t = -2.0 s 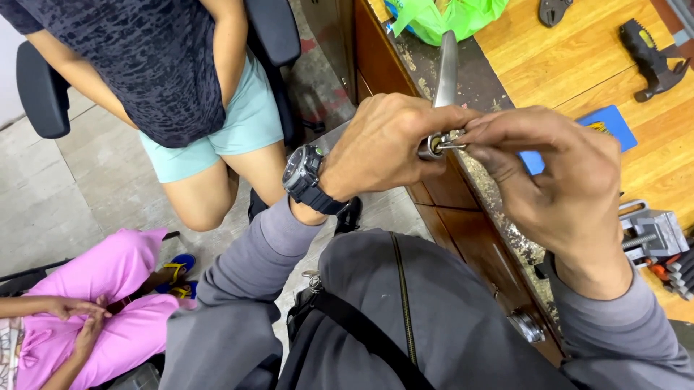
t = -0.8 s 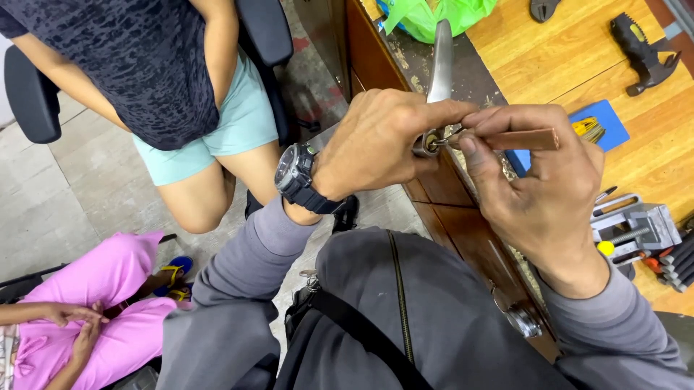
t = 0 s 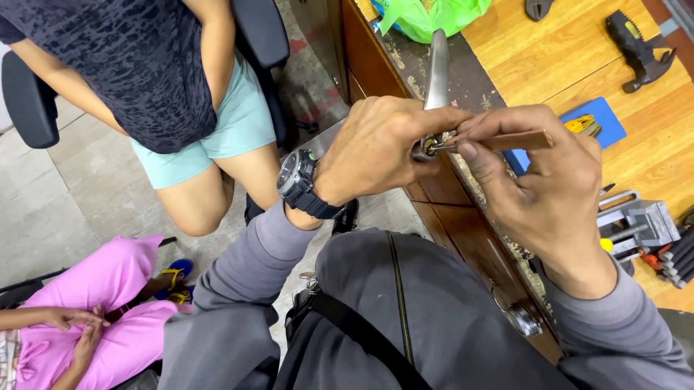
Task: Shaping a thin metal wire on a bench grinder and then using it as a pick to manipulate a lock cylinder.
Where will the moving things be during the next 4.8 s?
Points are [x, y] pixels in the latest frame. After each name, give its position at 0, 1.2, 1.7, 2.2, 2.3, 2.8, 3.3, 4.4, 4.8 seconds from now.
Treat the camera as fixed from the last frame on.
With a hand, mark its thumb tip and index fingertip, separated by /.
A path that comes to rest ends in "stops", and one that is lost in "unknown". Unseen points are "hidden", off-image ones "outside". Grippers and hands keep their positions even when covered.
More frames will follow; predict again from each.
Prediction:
silver lever handle with lock cylinder: [436, 102] [434, 105] [429, 107] [435, 105] [435, 104] [444, 101] [452, 99] [428, 104] [402, 102]
lock pick with flat brown handle: [501, 142] [490, 159] [480, 148] [487, 154] [488, 154] [495, 149] [507, 151] [477, 150] [455, 146]
left hand: [439, 158]/[466, 119] [441, 165]/[467, 119] [443, 159]/[457, 131] [439, 162]/[461, 123] [439, 161]/[466, 123] [447, 158]/[471, 120] [455, 151]/[482, 118] [445, 162]/[455, 119] [407, 161]/[432, 118]
right hand: [459, 141]/[479, 130] [463, 144]/[456, 152] [451, 149]/[460, 139] [468, 144]/[462, 146] [467, 140]/[461, 147] [461, 151]/[468, 139] [472, 142]/[489, 132] [444, 151]/[448, 143] [424, 144]/[439, 131]

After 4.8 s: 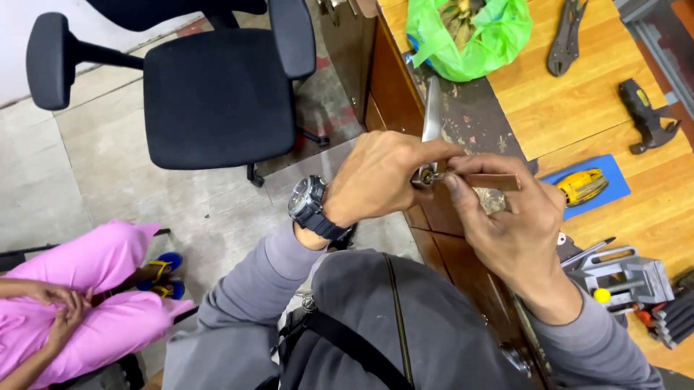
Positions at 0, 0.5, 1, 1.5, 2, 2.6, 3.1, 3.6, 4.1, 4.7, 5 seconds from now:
silver lever handle with lock cylinder: [430, 133] [411, 134] [394, 137] [381, 141] [381, 135] [382, 136] [384, 136] [387, 137] [388, 137] [390, 134] [390, 130]
lock pick with flat brown handle: [480, 181] [459, 182] [440, 186] [429, 176] [432, 170] [441, 167] [442, 169] [440, 179] [438, 181] [444, 169] [441, 173]
left hand: [427, 188]/[458, 152] [410, 179]/[437, 150] [395, 185]/[419, 150] [403, 183]/[413, 157] [390, 173]/[409, 152] [385, 179]/[410, 152] [387, 176]/[411, 151] [390, 180]/[416, 152] [392, 181]/[418, 153] [395, 178]/[419, 147] [402, 169]/[418, 145]
right hand: [451, 175]/[467, 165] [432, 176]/[446, 166] [418, 175]/[417, 182] [403, 183]/[408, 173] [401, 172]/[413, 159] [411, 162]/[423, 163] [411, 165]/[429, 160] [409, 177]/[431, 164] [410, 178]/[416, 176] [414, 167]/[430, 161] [414, 172]/[425, 162]

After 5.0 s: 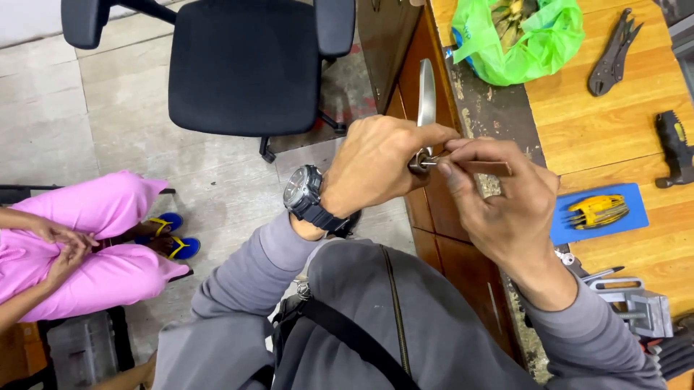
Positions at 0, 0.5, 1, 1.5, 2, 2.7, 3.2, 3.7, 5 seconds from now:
silver lever handle with lock cylinder: [426, 118] [431, 120] [439, 124] [445, 125] [448, 123] [443, 122] [443, 125] [444, 125] [450, 109]
lock pick with flat brown handle: [475, 167] [482, 166] [488, 171] [497, 164] [503, 165] [494, 173] [484, 184] [488, 173] [561, 169]
left hand: [430, 160]/[452, 138] [419, 159]/[456, 140] [448, 167]/[467, 146] [442, 166]/[470, 146] [439, 169]/[471, 143] [425, 168]/[467, 141] [428, 171]/[463, 144] [436, 167]/[466, 151] [453, 156]/[481, 129]
right hand: [446, 162]/[461, 153] [448, 161]/[473, 149] [456, 167]/[464, 161] [464, 159]/[481, 150] [472, 157]/[489, 155] [460, 160]/[485, 154] [461, 165]/[463, 170] [455, 168]/[468, 162] [527, 148]/[552, 146]

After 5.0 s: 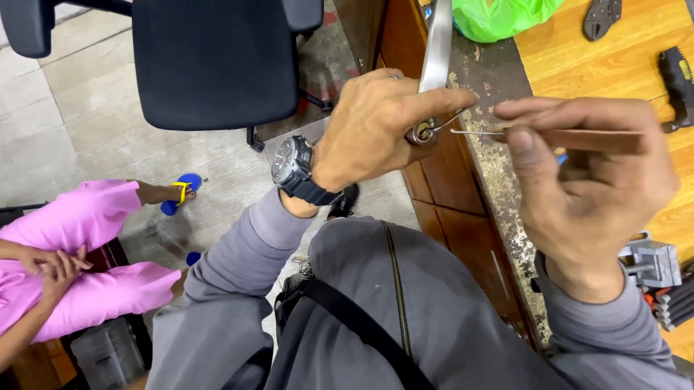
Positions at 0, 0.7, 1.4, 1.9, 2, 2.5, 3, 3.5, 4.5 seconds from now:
silver lever handle with lock cylinder: [433, 79] [433, 76] [432, 83] [433, 88] [435, 89] [442, 91] [443, 89] stops
lock pick with flat brown handle: [558, 139] [511, 122] [494, 139] [501, 135] [517, 135] [526, 135] [505, 139] [508, 137] [511, 133]
bent wire tension wrench: [450, 119] [447, 117] [449, 123] [447, 128] [448, 127] [457, 130] [461, 128] stops
left hand: [441, 130]/[467, 98] [425, 142]/[457, 108] [427, 149]/[456, 116] [428, 151]/[463, 115] [430, 151]/[467, 113] [433, 153]/[463, 123] [431, 150]/[463, 116] [436, 146]/[467, 114] [431, 142]/[463, 114]
right hand: [520, 118]/[548, 113] [469, 112]/[500, 109] [466, 128]/[472, 129] [461, 133]/[479, 127] [477, 130]/[500, 123] [485, 123]/[514, 125] [464, 130]/[487, 124] [470, 125]/[493, 123] [467, 124]/[489, 117]

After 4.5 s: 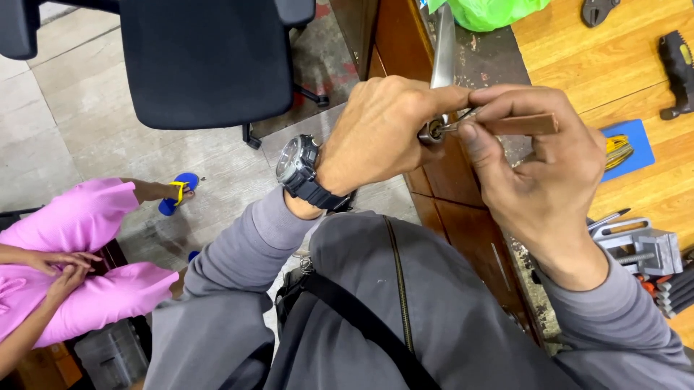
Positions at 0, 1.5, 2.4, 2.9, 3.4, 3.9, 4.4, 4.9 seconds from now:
silver lever handle with lock cylinder: [441, 79] [442, 82] [430, 87] [422, 89] [399, 89] [389, 80] [341, 86] [313, 219]
lock pick with flat brown handle: [510, 126] [493, 139] [489, 133] [474, 145] [451, 125] [443, 123] [396, 135] [313, 160]
bent wire tension wrench: [461, 117] [461, 118] [450, 124] [442, 124] [416, 120] [393, 116] [371, 112] hidden
left hand: [428, 137]/[460, 107] [431, 143]/[465, 106] [424, 151]/[441, 123] [416, 143]/[440, 120] [418, 136]/[427, 118] [407, 121]/[422, 93] [361, 133]/[375, 95] [335, 225]/[329, 201]
right hand: [464, 118]/[486, 110] [465, 121]/[471, 128] [449, 128]/[470, 116] [454, 130]/[448, 137] [421, 127]/[430, 119] [411, 129]/[418, 116] [405, 126]/[414, 132] [310, 169]/[315, 169]

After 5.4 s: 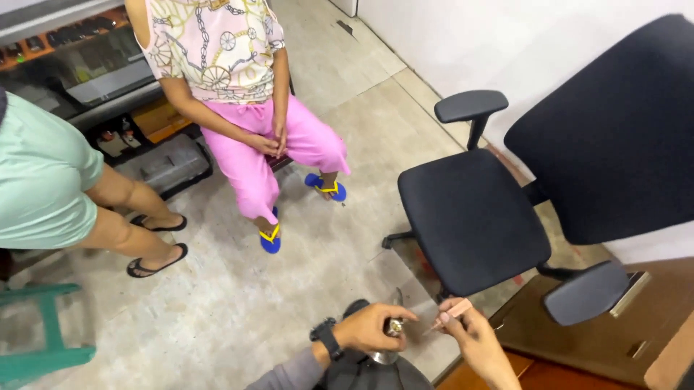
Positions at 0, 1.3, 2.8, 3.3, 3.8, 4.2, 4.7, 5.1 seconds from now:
silver lever handle with lock cylinder: [396, 321] [411, 339] outside outside outside outside outside outside
lock pick with flat brown handle: [451, 314] [440, 290] [377, 309] [370, 321] [426, 387] outside outside outside
bent wire tension wrench: hidden [419, 329] hidden hidden hidden outside outside outside
left hand: [402, 342]/[418, 323] [432, 346]/[421, 320] outside outside outside outside outside outside
right hand: [443, 313]/[439, 315] [435, 290]/[430, 295] [377, 328]/[376, 327] [366, 344]/[375, 328] outside outside outside outside

